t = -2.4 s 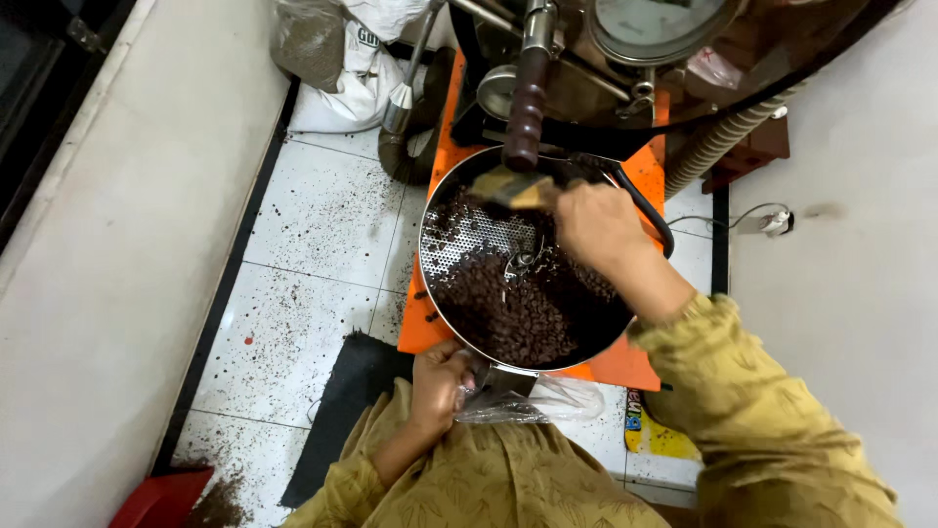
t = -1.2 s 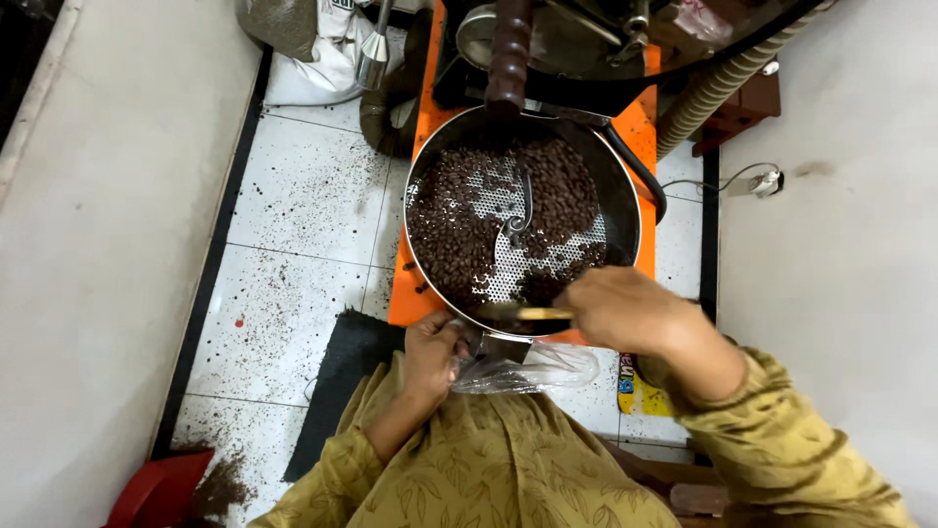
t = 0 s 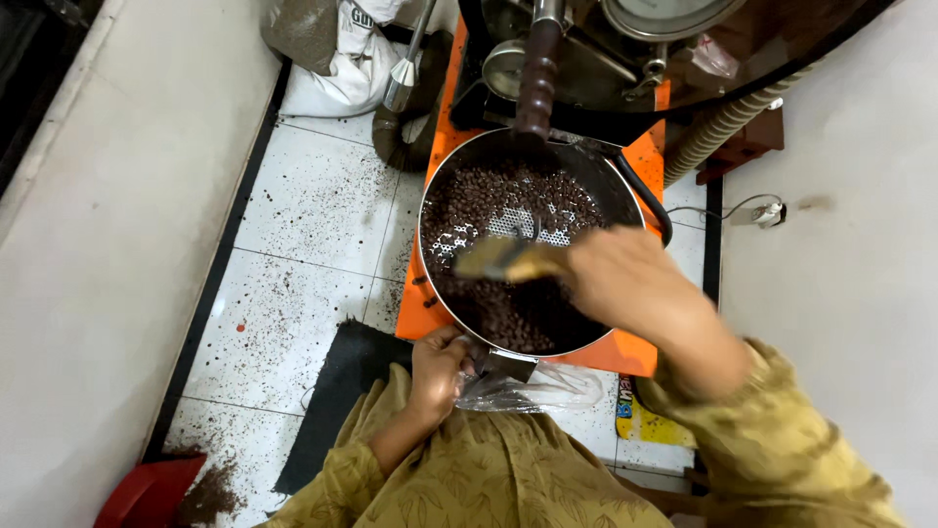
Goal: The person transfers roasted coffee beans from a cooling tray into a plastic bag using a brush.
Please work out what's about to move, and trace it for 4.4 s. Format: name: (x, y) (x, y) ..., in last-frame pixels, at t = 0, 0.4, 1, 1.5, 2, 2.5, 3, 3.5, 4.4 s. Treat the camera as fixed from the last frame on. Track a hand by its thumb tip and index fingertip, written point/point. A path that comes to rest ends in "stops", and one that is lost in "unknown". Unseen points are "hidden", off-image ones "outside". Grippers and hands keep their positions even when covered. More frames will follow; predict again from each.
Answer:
wooden-handled paint brush: (516, 261) (556, 188) (547, 324) (536, 328) (535, 331) (482, 219) (587, 277) (552, 312) (524, 326)
right hand: (574, 284)/(587, 297) (591, 214)/(600, 223) (594, 330)/(597, 355) (600, 336)/(591, 357) (593, 351)/(596, 356) (530, 225)/(529, 230) (628, 300)/(636, 311) (608, 329)/(609, 344) (586, 342)/(588, 357)

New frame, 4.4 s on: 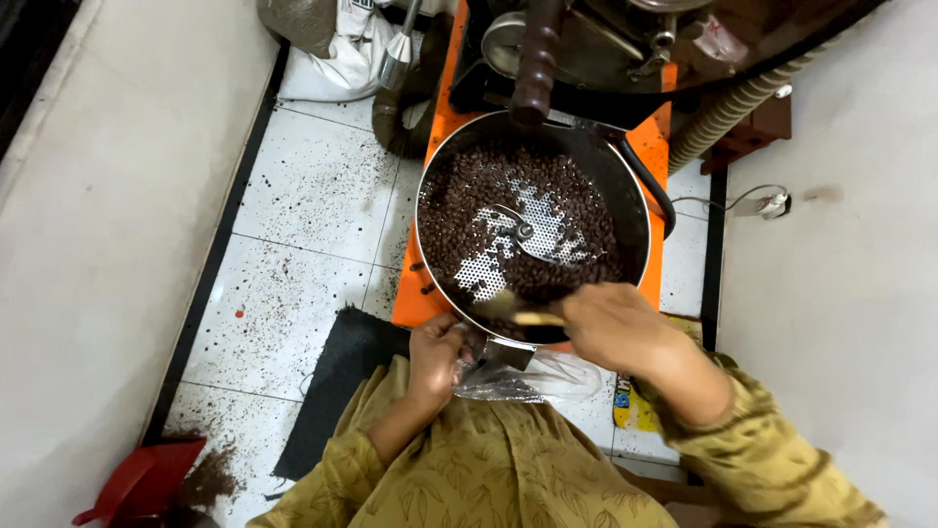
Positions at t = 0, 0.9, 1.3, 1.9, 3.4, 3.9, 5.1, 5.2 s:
wooden-handled paint brush: (522, 312) (598, 217) (553, 310) (509, 290) (549, 304) (511, 267) (596, 260) (586, 286)
right hand: (584, 330)/(586, 345) (643, 238)/(646, 243) (607, 314)/(613, 338) (570, 309)/(571, 321) (600, 302)/(590, 317) (563, 290)/(567, 303) (644, 284)/(649, 290) (636, 304)/(638, 319)

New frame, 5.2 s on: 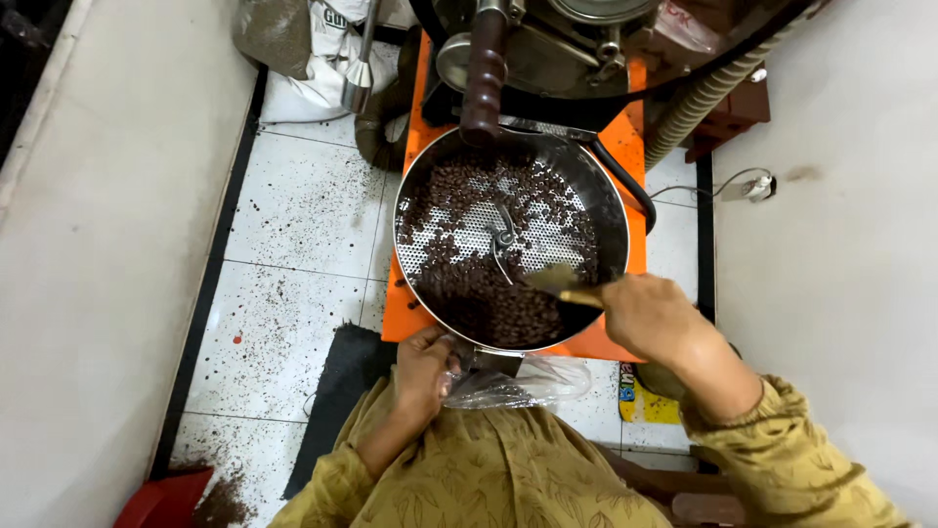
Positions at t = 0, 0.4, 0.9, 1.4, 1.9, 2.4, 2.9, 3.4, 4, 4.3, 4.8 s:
wooden-handled paint brush: (569, 289) (558, 284) (525, 307) (485, 314) (456, 224) (570, 265) (542, 289) (518, 317) (509, 326) (450, 238) (571, 253)
right hand: (618, 303)/(622, 318) (608, 303)/(607, 314) (580, 327)/(583, 338) (540, 327)/(534, 332) (502, 233)/(501, 234) (620, 283)/(628, 294) (602, 297)/(609, 319) (572, 318)/(566, 332) (566, 327)/(558, 339) (506, 240)/(498, 246) (624, 270)/(630, 276)

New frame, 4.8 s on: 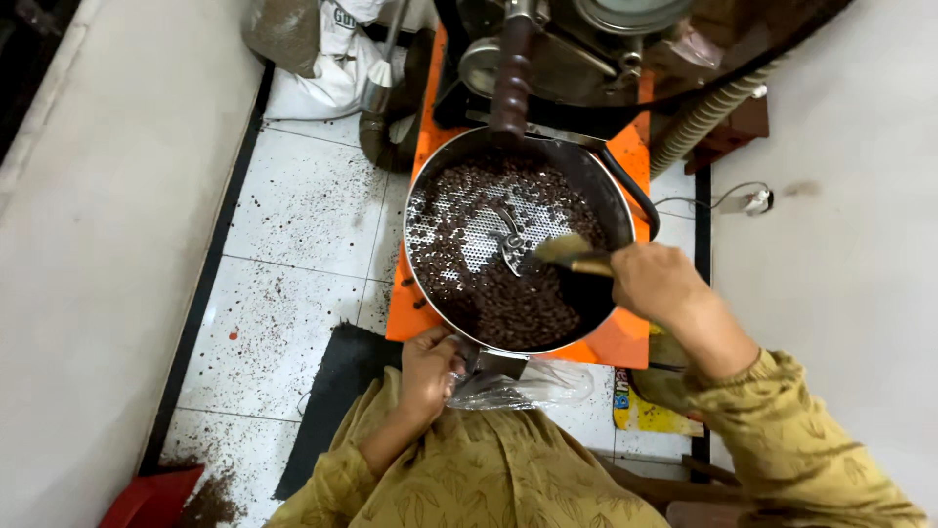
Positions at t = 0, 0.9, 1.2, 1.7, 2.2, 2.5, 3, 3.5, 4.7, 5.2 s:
wooden-handled paint brush: (577, 258) (538, 322) (527, 331) (589, 192) (534, 320) (519, 313) (463, 238) (584, 212) (531, 323) (484, 210)
right hand: (630, 276)/(635, 282) (588, 314)/(583, 334) (572, 325)/(572, 342) (630, 216)/(637, 222) (574, 324)/(585, 342) (563, 323)/(577, 337) (518, 235)/(490, 222) (622, 230)/(629, 235) (584, 325)/(598, 335) (528, 200)/(515, 205)

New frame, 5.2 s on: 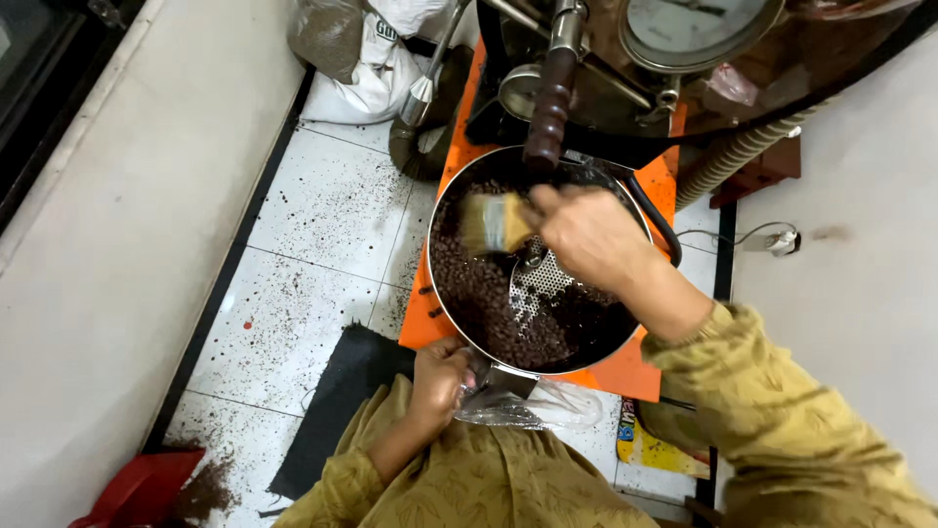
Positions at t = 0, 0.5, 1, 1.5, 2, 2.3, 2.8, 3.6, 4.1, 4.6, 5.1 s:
wooden-handled paint brush: (503, 223) (589, 215) (550, 337) (534, 343) (564, 321) (545, 332) (486, 281) (555, 327) (588, 299) (565, 313) (490, 272)
right hand: (547, 217)/(534, 222) (623, 235)/(629, 245) (604, 349)/(605, 376) (597, 347)/(587, 364) (625, 330)/(621, 354) (609, 339)/(607, 363) (552, 320)/(508, 290) (627, 329)/(621, 346) (622, 331)/(619, 346) (619, 313)/(610, 332) (551, 276)/(505, 257)

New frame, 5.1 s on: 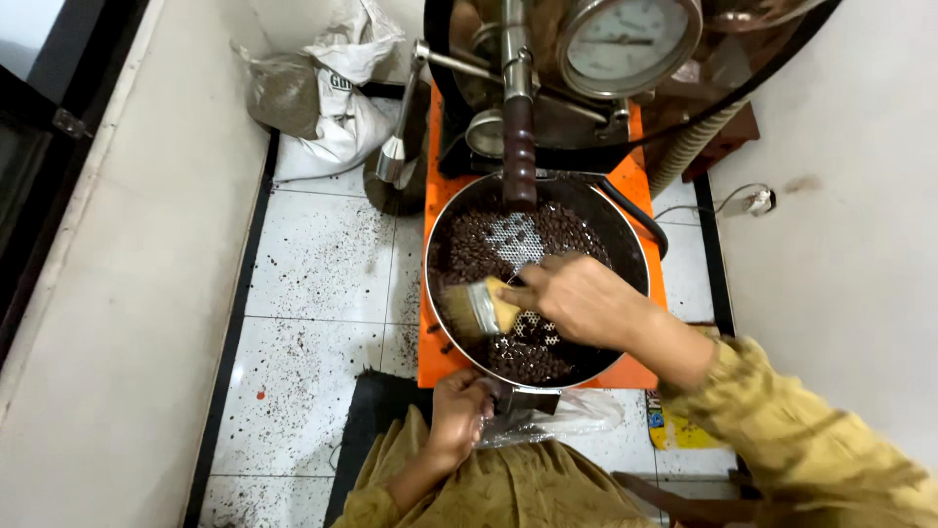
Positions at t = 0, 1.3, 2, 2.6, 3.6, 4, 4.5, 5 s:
wooden-handled paint brush: (490, 307) (552, 352) (486, 324) (472, 255) (547, 338) (540, 342) (490, 334) (473, 299)
right hand: (548, 299)/(501, 289) (608, 356)/(603, 368) (546, 351)/(546, 352) (533, 245)/(496, 244) (598, 338)/(604, 363) (594, 343)/(603, 364) (540, 363)/(547, 371) (526, 292)/(490, 277)

